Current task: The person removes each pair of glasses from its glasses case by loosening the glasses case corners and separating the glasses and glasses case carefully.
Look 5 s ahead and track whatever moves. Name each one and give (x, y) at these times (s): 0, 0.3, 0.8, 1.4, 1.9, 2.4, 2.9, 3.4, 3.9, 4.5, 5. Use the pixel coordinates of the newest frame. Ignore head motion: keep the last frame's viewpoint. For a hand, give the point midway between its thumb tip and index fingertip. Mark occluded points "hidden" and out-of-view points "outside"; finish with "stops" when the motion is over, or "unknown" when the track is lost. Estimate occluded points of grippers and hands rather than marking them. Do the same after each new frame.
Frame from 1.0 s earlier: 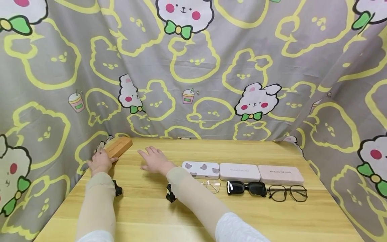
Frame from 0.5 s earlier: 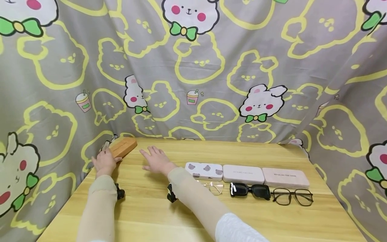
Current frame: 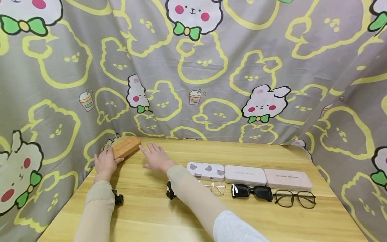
orange glasses case: (126, 147) (127, 147) (130, 149) (134, 152) (139, 152) (145, 153) (150, 154) (153, 156) (157, 160) (161, 164) (165, 166)
left hand: (116, 153) (116, 152) (119, 155) (126, 155) (132, 155) (139, 155) (143, 155) (145, 156) (148, 161) (152, 164) (154, 166)
right hand: (140, 156) (137, 154) (137, 151) (139, 150) (145, 149) (153, 151) (157, 153) (162, 156) (165, 162) (169, 166) (171, 168)

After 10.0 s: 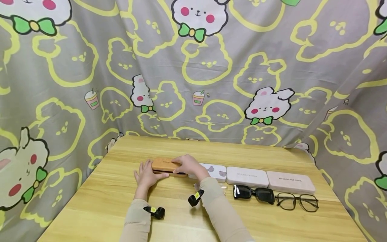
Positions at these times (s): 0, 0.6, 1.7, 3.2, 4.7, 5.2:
right hand: (171, 167) (172, 165) (173, 161) (173, 155) (167, 163) (168, 166)

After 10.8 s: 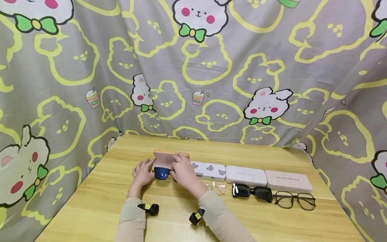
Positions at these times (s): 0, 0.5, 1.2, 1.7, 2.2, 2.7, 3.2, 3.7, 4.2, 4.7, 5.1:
blue-lens sunglasses: (169, 173) (168, 179) (168, 182) (169, 183) stops
right hand: (171, 173) (170, 178) (170, 182) (171, 182) (170, 183) (170, 181) (171, 175) (173, 167) (173, 159) (173, 149) (173, 148)

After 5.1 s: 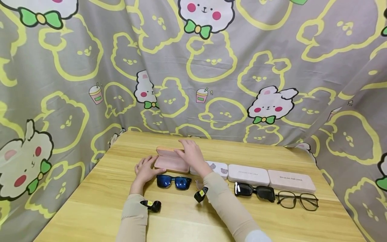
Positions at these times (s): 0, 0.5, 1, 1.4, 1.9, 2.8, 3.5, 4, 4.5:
right hand: (176, 145) (177, 146) (176, 147) (177, 148) (174, 152) (173, 155) (172, 160) (172, 162) (172, 163)

